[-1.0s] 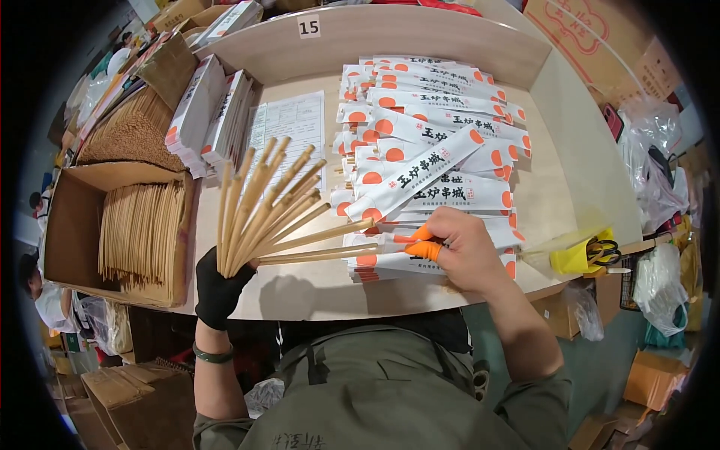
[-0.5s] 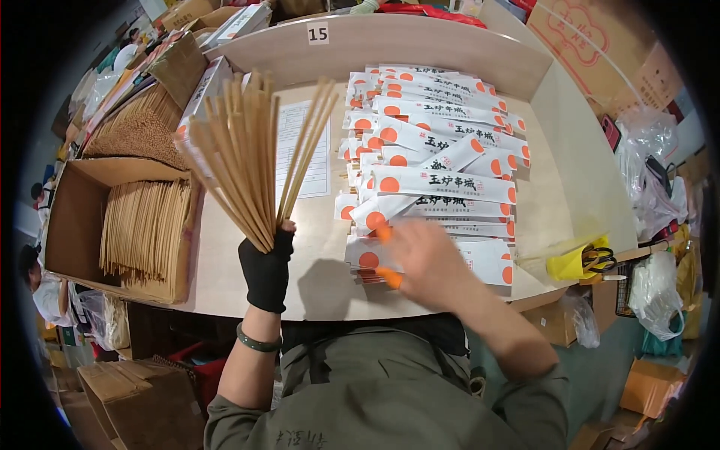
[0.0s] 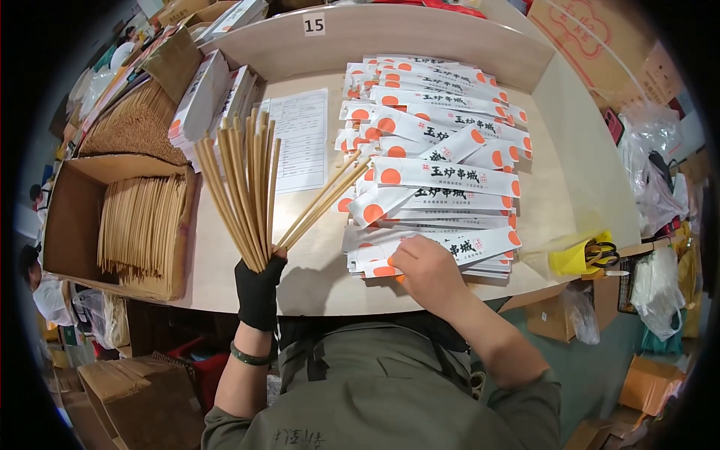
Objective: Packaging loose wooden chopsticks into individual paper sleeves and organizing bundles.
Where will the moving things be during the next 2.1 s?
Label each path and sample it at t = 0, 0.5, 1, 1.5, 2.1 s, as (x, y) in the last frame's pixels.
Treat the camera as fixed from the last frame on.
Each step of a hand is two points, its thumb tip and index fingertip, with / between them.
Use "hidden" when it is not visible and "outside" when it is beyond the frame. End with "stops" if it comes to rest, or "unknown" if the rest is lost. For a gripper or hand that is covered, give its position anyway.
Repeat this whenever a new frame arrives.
bunch of wooden chopsticks: (245, 191) (236, 212) (237, 211) (224, 163) (255, 190)
white printed paper sleeve: (444, 251) (450, 229) (453, 245) (433, 177) (448, 179)
white printed paper sleeve: hidden (434, 259) (434, 259) (434, 259) (445, 248)
pair of wooden chopsticks: (324, 202) (325, 248) (317, 259) hidden hidden
left hand: (278, 257)/(277, 254) (270, 276)/(266, 272) (256, 276)/(252, 270) (281, 226)/(285, 228) (275, 252)/(275, 251)
right hand: (400, 272)/(397, 263) (403, 241)/(419, 237) (407, 259)/(415, 248) (387, 242)/(388, 226) (403, 266)/(408, 259)

